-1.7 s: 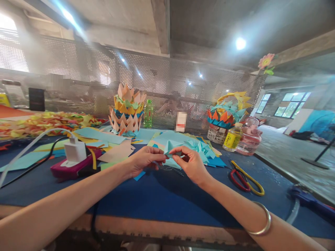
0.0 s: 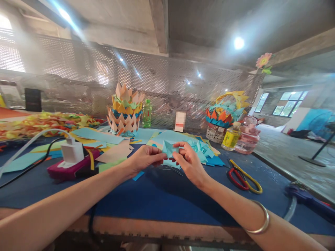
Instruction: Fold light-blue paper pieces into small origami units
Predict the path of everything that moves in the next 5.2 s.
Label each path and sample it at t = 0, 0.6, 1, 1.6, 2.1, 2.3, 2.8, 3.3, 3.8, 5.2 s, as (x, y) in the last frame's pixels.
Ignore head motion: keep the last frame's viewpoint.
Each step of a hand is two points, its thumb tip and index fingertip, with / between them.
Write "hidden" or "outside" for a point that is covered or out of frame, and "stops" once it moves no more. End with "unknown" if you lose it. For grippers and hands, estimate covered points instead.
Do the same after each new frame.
right hand: (173, 154)/(174, 148) (171, 155)/(178, 147) (171, 154)/(176, 147) (174, 153)/(176, 144) (175, 153)/(177, 144) (175, 152)/(177, 144) (175, 152)/(174, 146) (169, 159)/(168, 154) stops

